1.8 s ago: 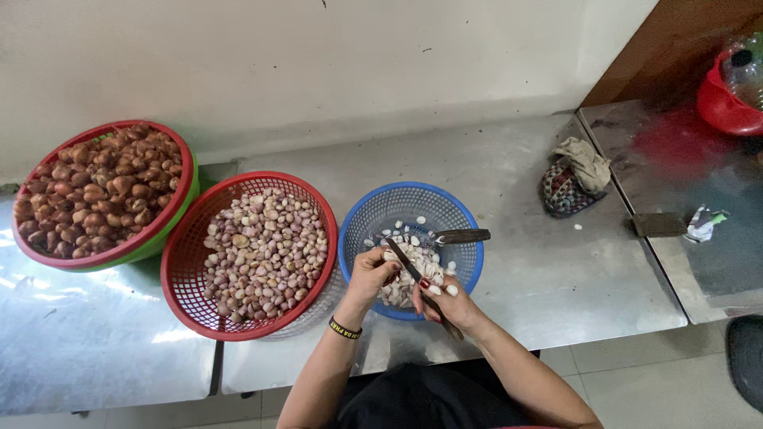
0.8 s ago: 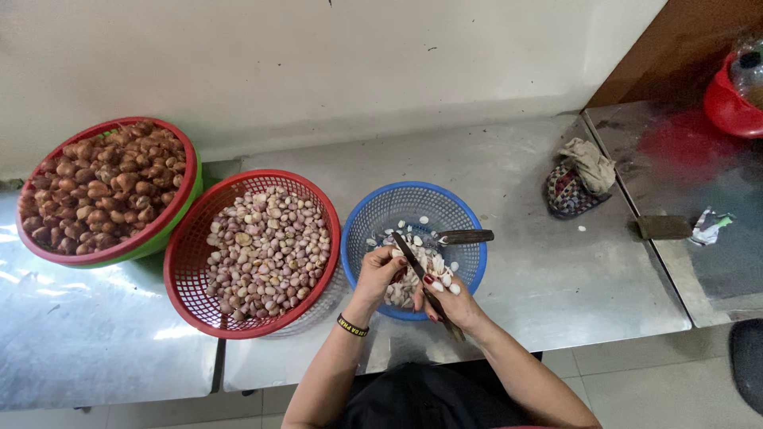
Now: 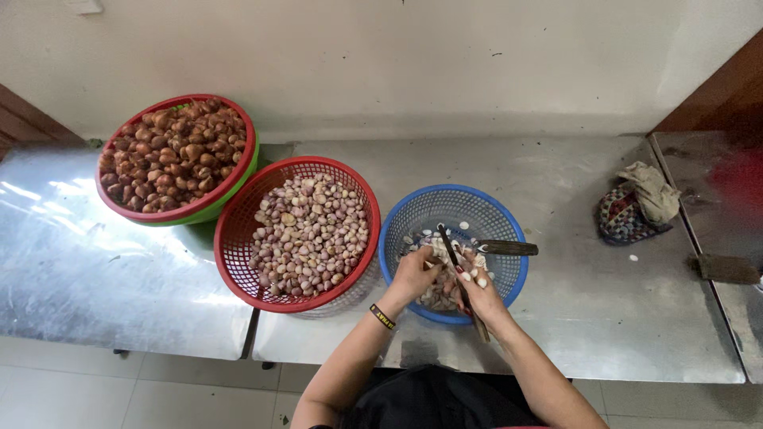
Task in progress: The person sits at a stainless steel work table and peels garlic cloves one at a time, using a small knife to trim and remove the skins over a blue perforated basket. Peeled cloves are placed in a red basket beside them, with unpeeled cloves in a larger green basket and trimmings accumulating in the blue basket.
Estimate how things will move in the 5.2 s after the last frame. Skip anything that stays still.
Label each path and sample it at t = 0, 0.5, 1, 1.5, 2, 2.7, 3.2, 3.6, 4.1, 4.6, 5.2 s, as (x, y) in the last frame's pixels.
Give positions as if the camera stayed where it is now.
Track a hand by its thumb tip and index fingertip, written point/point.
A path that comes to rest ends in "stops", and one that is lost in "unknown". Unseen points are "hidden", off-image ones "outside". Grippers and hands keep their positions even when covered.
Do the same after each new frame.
dark-bladed knife: (461, 279) (460, 278) (457, 278) (448, 278) (449, 280) (446, 274) (449, 277) (449, 279) (448, 274) (453, 276) (456, 283)
pale peeled garlic clove: hidden hidden (357, 230) (427, 237) (431, 242) (426, 246) (430, 256) (432, 245) (433, 254) (438, 258) (438, 258)
left hand: (446, 262)/(441, 257) (367, 233)/(351, 226) (366, 233)/(353, 220) (433, 244)/(439, 241) (432, 255)/(440, 248) (434, 256)/(438, 253) (438, 262)/(441, 262) (436, 254)/(442, 248) (442, 258)/(446, 258) (448, 263)/(450, 266) (449, 261)/(452, 266)
right hand: (457, 266)/(451, 254) (456, 269)/(450, 252) (454, 269)/(448, 251) (441, 276)/(439, 250) (448, 283)/(444, 255) (444, 279)/(441, 250) (449, 275)/(444, 249) (450, 290)/(443, 257) (448, 279)/(444, 249) (451, 281)/(444, 252) (457, 281)/(445, 257)

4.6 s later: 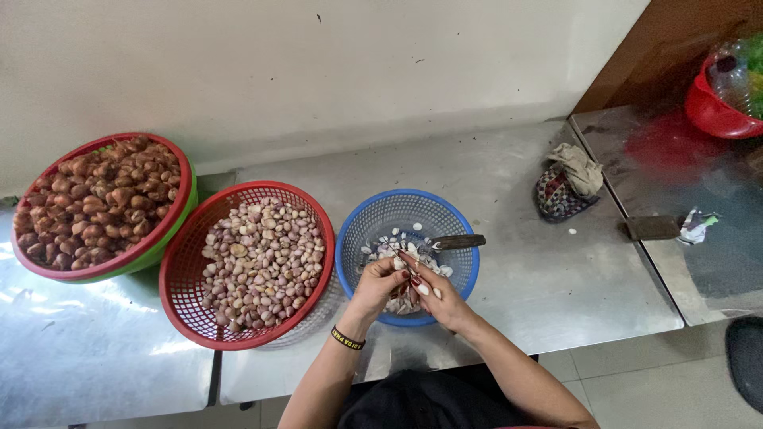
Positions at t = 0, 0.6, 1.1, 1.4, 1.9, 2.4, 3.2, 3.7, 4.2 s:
dark-bladed knife: (416, 278) (420, 284) (431, 278) (434, 279) (428, 281) (404, 280) (406, 287) stops
small handful of garlic cloves: hidden hidden hidden hidden hidden (357, 245) (389, 273) (387, 266) (385, 265)
left hand: (409, 267)/(411, 269) (410, 264)/(414, 268) (411, 274)/(415, 256) (292, 228)/(289, 225) (250, 238)/(237, 233) (360, 252)/(365, 241) (392, 278)/(398, 274) (390, 271)/(395, 263) (387, 269)/(392, 259)
right hand: (415, 283)/(405, 256) (421, 282)/(406, 261) (426, 266)/(415, 256) (430, 265)/(418, 257) (424, 269)/(413, 266) (400, 286)/(393, 256) (408, 290)/(401, 260) (409, 300)/(402, 265) (409, 301)/(400, 266)

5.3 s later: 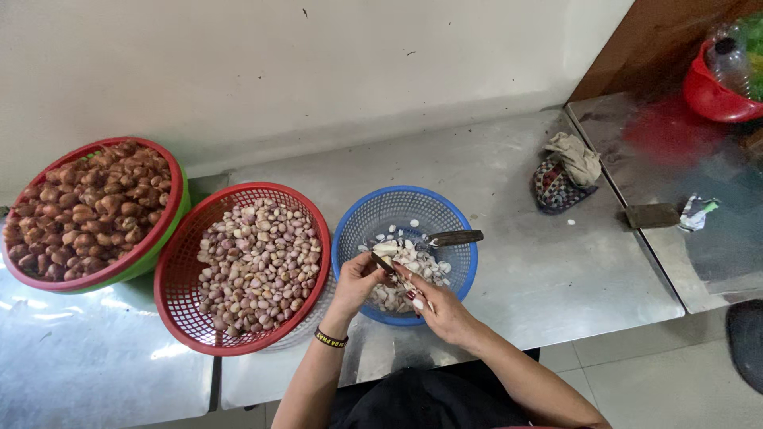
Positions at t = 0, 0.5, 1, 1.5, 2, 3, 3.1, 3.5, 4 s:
dark-bladed knife: (404, 286) (404, 281) (405, 277) (405, 281) (402, 279) (415, 282) (413, 281) (416, 276) (413, 274)
small handful of garlic cloves: (384, 262) (381, 259) (391, 269) (385, 259) (386, 267) (379, 245) (383, 244) stops
left hand: (389, 266)/(394, 256) (390, 261)/(395, 254) (397, 269)/(401, 268) (391, 265)/(396, 251) (394, 271)/(398, 267) (391, 251)/(391, 239) (391, 249)/(394, 238) (393, 249)/(398, 246) (397, 247)/(402, 247)
right hand: (415, 301)/(404, 272) (413, 291)/(403, 265) (412, 285)/(398, 253) (412, 294)/(403, 268) (404, 288)/(396, 263) (406, 273)/(399, 269) (405, 275)/(397, 268) (410, 267)/(405, 271) (410, 265)/(407, 274)

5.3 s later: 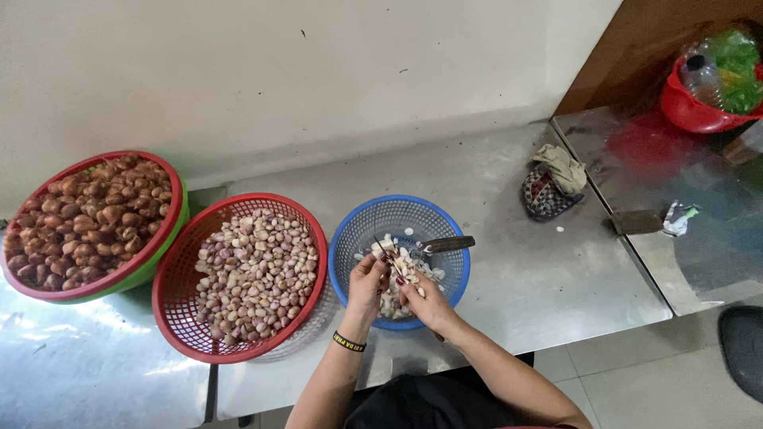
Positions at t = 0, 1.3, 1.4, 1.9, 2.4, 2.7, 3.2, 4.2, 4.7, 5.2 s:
small handful of garlic cloves: (379, 251) (384, 254) (379, 250) (382, 257) (377, 256) (380, 258) (387, 268) (379, 248) (380, 253) (382, 260)
left hand: (386, 251)/(392, 248) (392, 250)/(397, 254) (391, 249)/(394, 252) (395, 262)/(398, 256) (388, 251)/(390, 258) (392, 255)/(393, 264) (404, 267)/(404, 275) (389, 253)/(394, 243) (390, 260)/(393, 254) (388, 258)/(394, 259)
right hand: (401, 280)/(393, 272) (400, 267)/(394, 271) (405, 273)/(398, 282) (408, 277)/(401, 287) (409, 273)/(403, 302) (412, 280)/(406, 303) (406, 273)/(395, 290) (408, 266)/(398, 283) (406, 285)/(398, 262) (400, 277)/(392, 253)

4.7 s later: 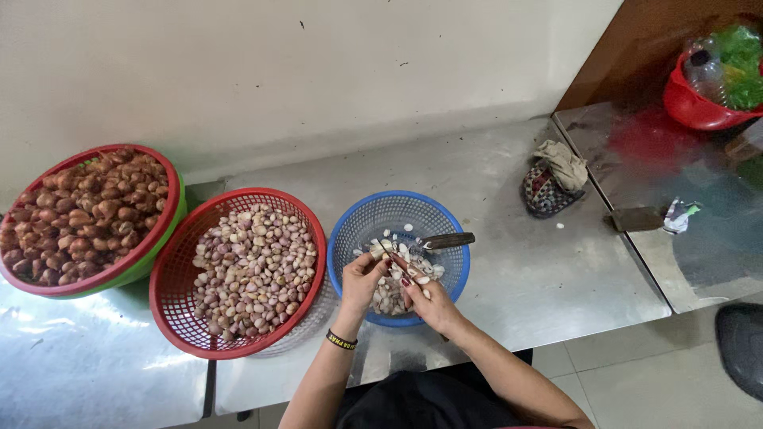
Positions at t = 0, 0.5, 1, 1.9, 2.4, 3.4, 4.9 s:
dark-bladed knife: (409, 282) (406, 278) (404, 278) (407, 281) (404, 278) (414, 287) (425, 281)
left hand: (390, 256)/(392, 250) (387, 254)/(393, 256) (391, 259)/(397, 261) (389, 248)/(393, 251) (396, 254)/(399, 260) (402, 265)/(400, 268) (376, 266)/(376, 257)
right hand: (405, 282)/(397, 259) (399, 273)/(392, 250) (401, 275)/(392, 250) (402, 271)/(398, 296) (402, 268)/(392, 267) (416, 275)/(411, 305) (425, 262)/(420, 291)

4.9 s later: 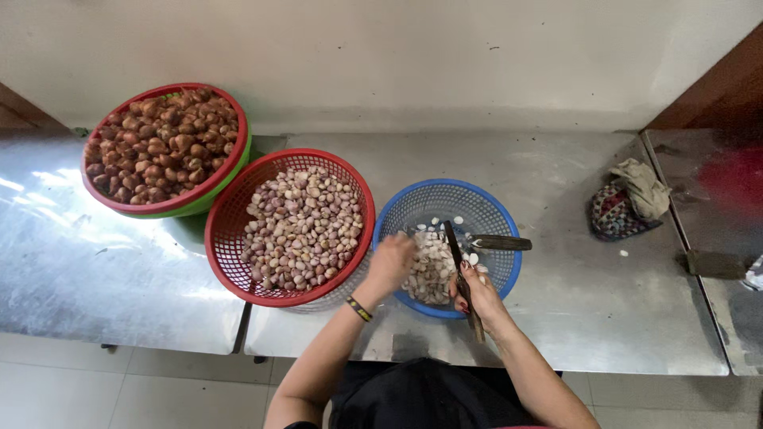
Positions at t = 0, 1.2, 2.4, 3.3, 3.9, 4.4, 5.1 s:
dark-bladed knife: (461, 278) (441, 275) (441, 271) (436, 275) (436, 274) (437, 273) (438, 268)
whitish garlic clove: hidden (415, 231) (423, 253) (422, 248) (422, 249) (418, 247) (422, 255)
left hand: (415, 251)/(416, 241) (421, 241)/(425, 235) (429, 262)/(436, 257) (427, 255)/(434, 249) (426, 259)/(432, 251) (428, 251)/(436, 245) (429, 262)/(437, 258)
right hand: (465, 259)/(454, 286) (438, 269)/(430, 282) (439, 277)/(438, 245) (438, 288)/(436, 256) (441, 288)/(437, 257) (440, 284)/(436, 253) (438, 275)/(434, 245)

